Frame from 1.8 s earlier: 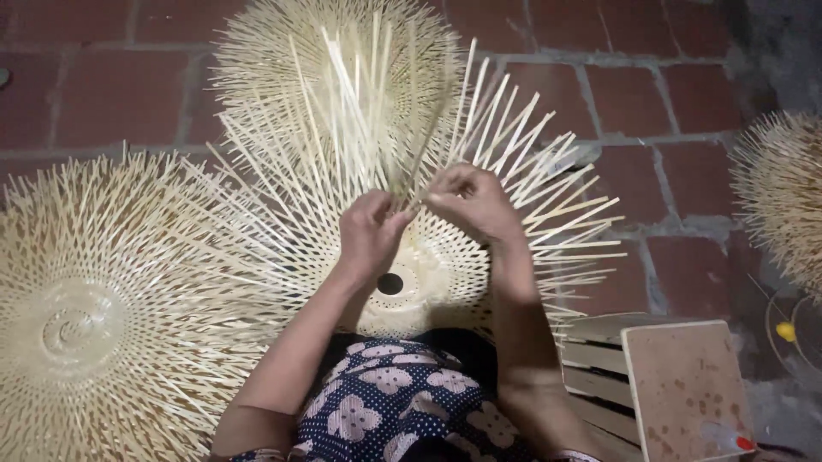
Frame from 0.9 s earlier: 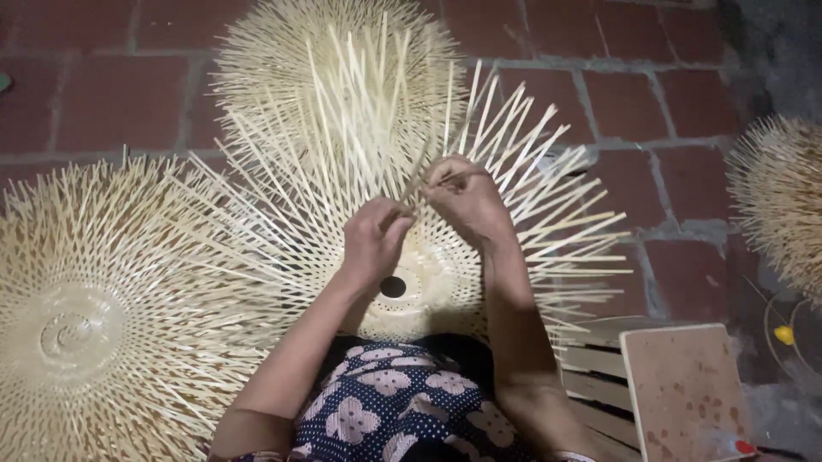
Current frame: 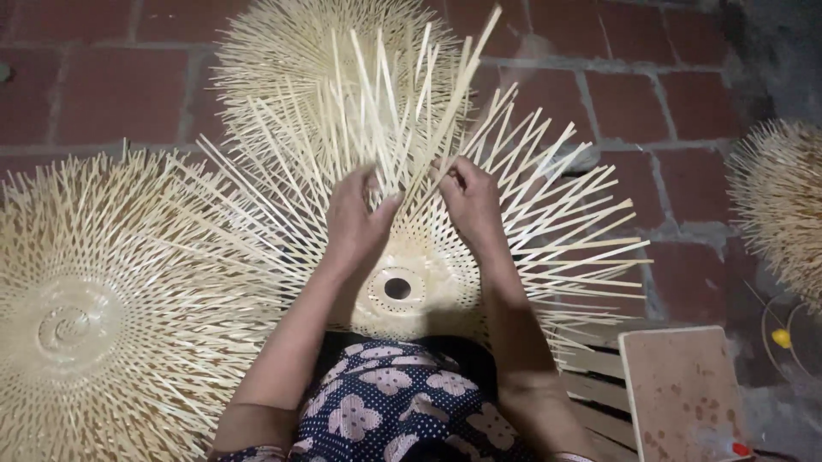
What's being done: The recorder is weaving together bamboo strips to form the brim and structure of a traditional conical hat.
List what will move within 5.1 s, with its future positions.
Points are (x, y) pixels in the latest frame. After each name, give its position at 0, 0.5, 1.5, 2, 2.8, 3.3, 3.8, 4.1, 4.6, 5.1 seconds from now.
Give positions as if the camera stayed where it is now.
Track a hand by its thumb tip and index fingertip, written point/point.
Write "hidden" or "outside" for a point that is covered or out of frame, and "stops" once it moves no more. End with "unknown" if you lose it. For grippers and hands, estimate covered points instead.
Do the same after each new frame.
round woven bamboo hat frame with long loose strips and a center hole: (411, 257) (419, 256) (427, 259) (420, 257) (421, 257) (428, 260) (426, 260) (425, 259) (421, 258) (418, 234)
left hand: (398, 197)/(370, 176) (420, 222)/(399, 207) (431, 216)/(426, 217) (423, 217)/(413, 210) (422, 218)/(411, 216) (429, 226)/(419, 224) (421, 220)/(413, 222) (421, 219)/(413, 221) (421, 216)/(409, 218) (381, 181)/(371, 182)
right hand: (437, 176)/(438, 176) (447, 172)/(449, 158) (430, 185)/(436, 178) (448, 190)/(446, 171) (430, 207)/(432, 198) (437, 177)/(442, 173) (412, 194)/(423, 198) (412, 191)/(418, 185) (430, 191)/(423, 188) (438, 164)/(438, 175)

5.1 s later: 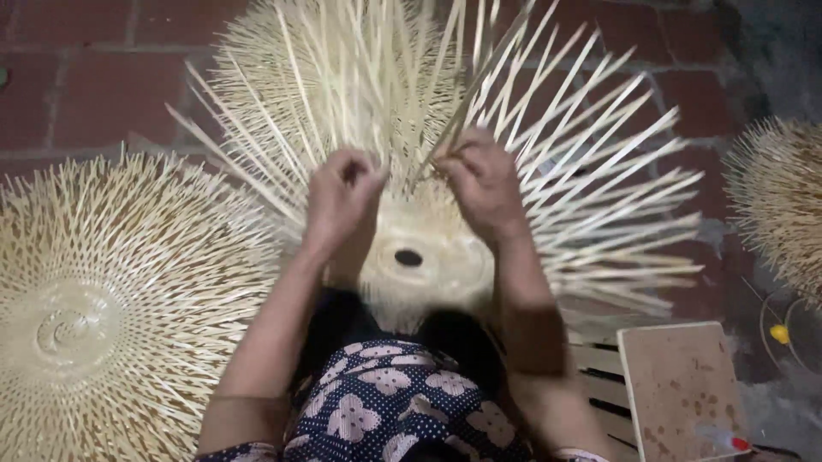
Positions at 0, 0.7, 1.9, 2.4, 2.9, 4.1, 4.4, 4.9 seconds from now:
round woven bamboo hat frame with long loose strips and a center hole: (419, 231) (403, 253) (412, 256) (415, 259) stops
left hand: (381, 177)/(371, 178) (402, 209)/(383, 195) (418, 219)/(414, 217) (425, 223)/(412, 220) (424, 222)/(420, 218) (416, 215)/(411, 214) (420, 220)/(415, 214) (421, 217)/(417, 219)
right hand: (438, 159)/(439, 170) (433, 180)/(435, 187) (419, 197)/(425, 190) (435, 184)/(439, 164) (409, 203)/(415, 190) (428, 202)/(431, 198) (432, 182)/(439, 156) (414, 196)/(416, 187)

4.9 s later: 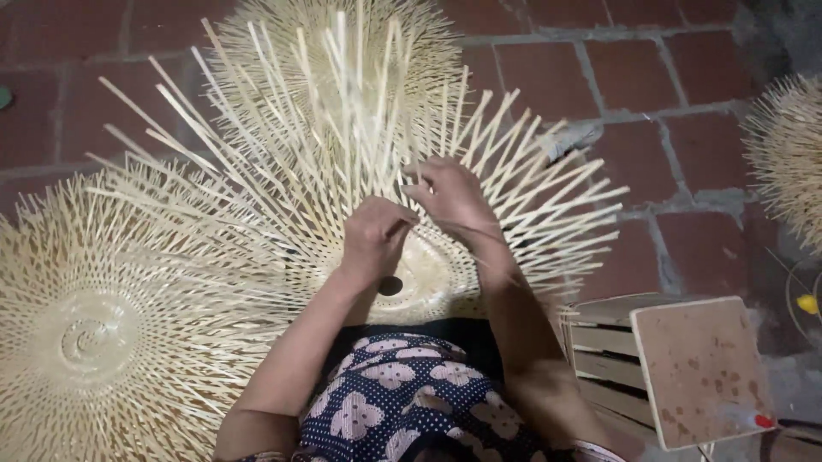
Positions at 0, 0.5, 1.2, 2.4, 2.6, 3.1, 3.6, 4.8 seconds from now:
left hand: (414, 215)/(410, 217) (409, 209)/(392, 212) (404, 219)/(384, 209) (406, 217)/(398, 218) (417, 221)/(411, 222) (412, 216)/(408, 219) (412, 218)/(406, 217) (403, 201)/(366, 169)
right hand: (405, 194)/(407, 185) (416, 189)/(411, 184) (426, 179)/(422, 166) (418, 173)/(415, 157) (418, 180)/(420, 165) (403, 193)/(412, 186) (414, 176)/(422, 158) (422, 179)/(422, 168)

